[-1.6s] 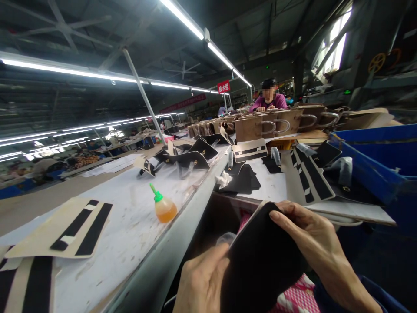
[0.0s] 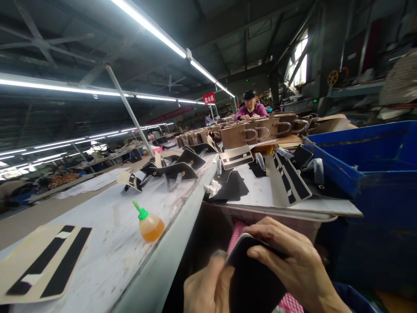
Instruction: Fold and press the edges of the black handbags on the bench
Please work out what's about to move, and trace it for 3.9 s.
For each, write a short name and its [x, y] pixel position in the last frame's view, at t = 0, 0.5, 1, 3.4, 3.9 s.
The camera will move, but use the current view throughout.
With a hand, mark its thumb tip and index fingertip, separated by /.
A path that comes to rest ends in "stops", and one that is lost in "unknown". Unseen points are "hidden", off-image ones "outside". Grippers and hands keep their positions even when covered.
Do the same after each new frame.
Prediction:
black bag panel with wrapped handle: [255, 276] [262, 284] [262, 284] [301, 166] [312, 189]
right hand: [247, 246]/[244, 237] [252, 253]/[252, 257] [253, 244]/[263, 262] [333, 151]/[325, 164] [232, 196]/[233, 191]

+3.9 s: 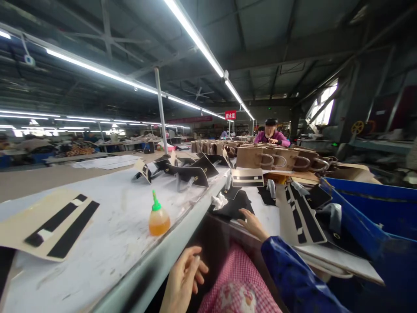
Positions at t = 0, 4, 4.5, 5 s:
beige bag panel with black strips: [51, 224] [231, 256] [238, 268] [236, 272]
black lining sheet: [236, 204] [247, 303] outside outside
right hand: [239, 216]/[240, 211] [252, 259]/[246, 253] [253, 287]/[239, 276] [254, 290]/[238, 277]

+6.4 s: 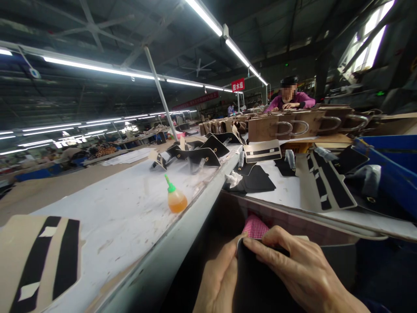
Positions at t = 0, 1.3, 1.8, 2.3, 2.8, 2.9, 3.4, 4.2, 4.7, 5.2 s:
beige bag panel with black strips: [251, 243] [254, 239] [253, 242] [251, 241] [264, 224] [260, 224] [253, 234] [251, 211] [267, 219] [271, 222]
black lining sheet: [266, 280] [257, 274] [250, 273] [247, 273] [255, 264] [255, 262] [259, 265] [251, 248] [272, 260] [278, 262]
right hand: [270, 249]/[245, 239] [259, 240]/[259, 237] [260, 237]/[256, 233] [252, 234]/[246, 242] [255, 234]/[248, 227] [262, 229]/[257, 221] [264, 227]/[253, 224] [281, 218]/[281, 215] [288, 220]/[297, 232] [291, 218]/[299, 233]

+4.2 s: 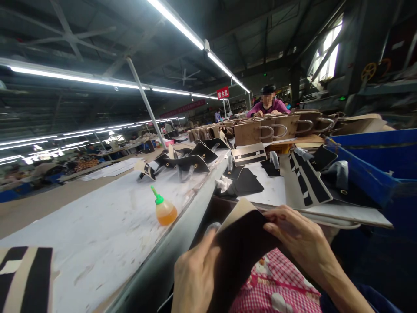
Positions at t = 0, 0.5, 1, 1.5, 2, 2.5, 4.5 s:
beige bag panel with black strips: [238, 216] [252, 222] [256, 225] [258, 223] [257, 231] [258, 232] [223, 238]
black lining sheet: [240, 254] [259, 263] [264, 264] [274, 266] [272, 272] [272, 274] [235, 259]
left hand: [213, 247]/[216, 225] [227, 265]/[237, 242] [231, 266]/[243, 247] [247, 248]/[246, 228] [241, 254]/[252, 262] [242, 253]/[250, 253] unknown
right hand: [265, 220]/[265, 217] [270, 221]/[280, 231] [271, 219]/[281, 232] [267, 223]/[277, 236] [267, 233]/[280, 248] [268, 232]/[284, 251] [233, 247]/[242, 239]

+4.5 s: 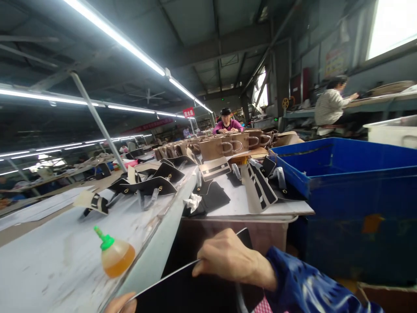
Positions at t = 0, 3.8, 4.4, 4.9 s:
beige bag panel with black strips: [182, 270] hidden hidden [259, 201]
beige bag panel with black strips: hidden hidden outside [140, 307]
black lining sheet: [211, 198] hidden hidden [214, 295]

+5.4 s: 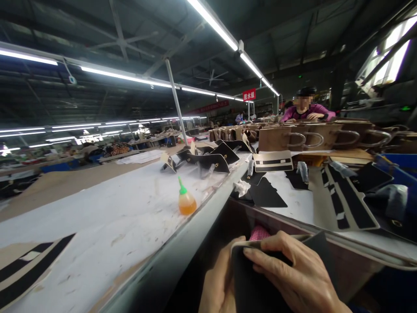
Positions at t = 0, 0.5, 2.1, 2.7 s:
black lining sheet: [270, 280] [270, 281] [262, 287] [260, 291]
right hand: [262, 256]/[248, 252] [265, 257]/[246, 252] [264, 249]/[262, 248] [257, 246]/[260, 250]

